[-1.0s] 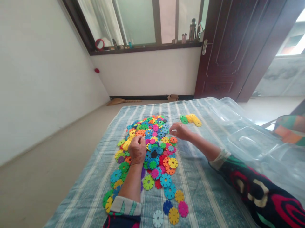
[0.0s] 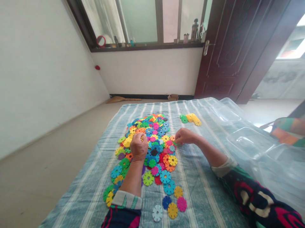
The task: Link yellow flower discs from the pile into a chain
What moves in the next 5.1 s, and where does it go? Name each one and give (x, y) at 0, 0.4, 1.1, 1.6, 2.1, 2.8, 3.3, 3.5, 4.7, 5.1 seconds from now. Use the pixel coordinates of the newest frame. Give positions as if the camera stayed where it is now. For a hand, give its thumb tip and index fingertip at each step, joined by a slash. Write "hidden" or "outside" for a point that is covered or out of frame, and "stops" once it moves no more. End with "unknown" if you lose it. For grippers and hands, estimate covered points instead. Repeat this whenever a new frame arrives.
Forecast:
small green flower disc: (175, 143) hidden hidden (155, 145) (152, 146) (151, 143) (153, 142) (153, 142) (177, 119) (177, 118)
left hand: (144, 135)/(145, 137) (144, 136)/(145, 137) (156, 141)/(153, 138) (149, 143)/(153, 141) (149, 141)/(150, 141) (148, 138)/(149, 144) (149, 139)/(149, 144) (149, 139)/(150, 144) (149, 138)/(148, 142) (148, 139)/(148, 142)
right hand: (178, 142)/(178, 145) (177, 140)/(178, 143) (167, 142)/(168, 146) (158, 145)/(158, 148) (155, 147)/(156, 149) (152, 145)/(153, 144) (152, 145)/(154, 142) (152, 144)/(153, 141) (178, 119)/(178, 118) (177, 118)/(178, 115)

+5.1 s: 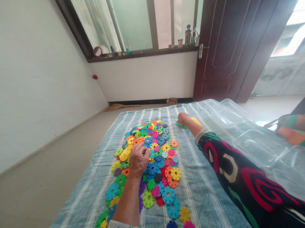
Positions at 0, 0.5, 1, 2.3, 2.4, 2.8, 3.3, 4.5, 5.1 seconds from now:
small green flower disc: hidden hidden hidden (178, 133) (182, 124) hidden hidden hidden hidden
small green flower disc: (152, 184) (152, 184) (152, 184) (152, 184) (152, 184) (152, 184) (152, 184) (151, 185) (156, 171)
right hand: (178, 123)/(179, 120) (178, 126)/(177, 124) (169, 133)/(168, 131) (179, 132)/(178, 133) (181, 122)/(180, 123) (180, 121)/(178, 121) (178, 125)/(178, 123) (155, 184)/(154, 182) (158, 165)/(157, 166)

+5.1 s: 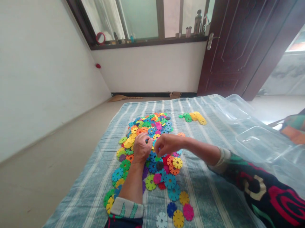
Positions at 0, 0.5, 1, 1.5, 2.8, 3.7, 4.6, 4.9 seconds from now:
small green flower disc: hidden hidden hidden hidden (150, 165) hidden (180, 116) hidden
right hand: (160, 153)/(159, 154) (182, 115)/(182, 115) (181, 116)/(180, 114) (164, 138)/(162, 138) (152, 169)/(156, 164) unknown

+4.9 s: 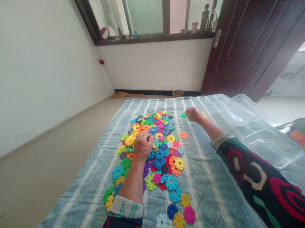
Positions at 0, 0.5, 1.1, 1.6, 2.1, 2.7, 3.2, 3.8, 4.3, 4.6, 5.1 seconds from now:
left hand: (152, 136)/(152, 139) (152, 136)/(152, 139) (151, 136)/(152, 139) (151, 136)/(152, 139) (152, 136)/(152, 139) (151, 136)/(153, 139) (155, 132)/(155, 134) (178, 154)/(177, 148) (166, 151)/(168, 151) (159, 151)/(161, 148) (156, 150)/(157, 147)
right hand: (187, 113)/(186, 115) (186, 112)/(184, 113) (185, 114)/(185, 112) (184, 118)/(186, 117) (180, 118)/(181, 115) (172, 142)/(169, 140) (189, 160)/(187, 158) (193, 165)/(190, 163) (193, 165)/(191, 163) (193, 164)/(190, 163) (191, 162)/(188, 161)

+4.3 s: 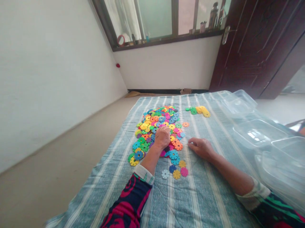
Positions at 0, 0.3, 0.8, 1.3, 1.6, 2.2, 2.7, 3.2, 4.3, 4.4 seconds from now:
left hand: (168, 134)/(170, 135) (163, 134)/(165, 132) (161, 133)/(162, 132) (161, 133)/(162, 133) (159, 133)/(161, 132) (161, 134)/(161, 130) (158, 132)/(158, 133) (150, 133)/(151, 132) (153, 129)/(155, 128) (157, 129)/(159, 128)

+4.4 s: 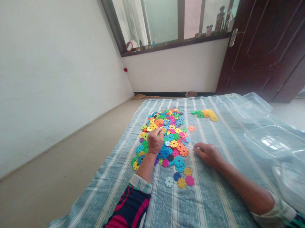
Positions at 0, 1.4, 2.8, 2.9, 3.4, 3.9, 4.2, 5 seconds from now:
small yellow flower disc: (163, 130) (192, 145) (193, 139) (193, 139) (193, 138) (210, 114) (206, 111) hidden
small yellow flower disc: hidden (156, 137) (191, 139) (192, 139) (192, 138) (209, 114) (206, 111) hidden
left hand: (162, 132)/(164, 131) (155, 140)/(154, 139) (192, 140)/(190, 143) (192, 140)/(191, 143) (189, 138)/(191, 137) (176, 130)/(177, 131) stops
right hand: (195, 149)/(194, 149) (194, 146)/(194, 149) (194, 140)/(194, 142) (194, 139)/(193, 142) (195, 138)/(195, 141) (210, 114)/(208, 115) (208, 113)/(207, 113) (198, 122)/(197, 124)

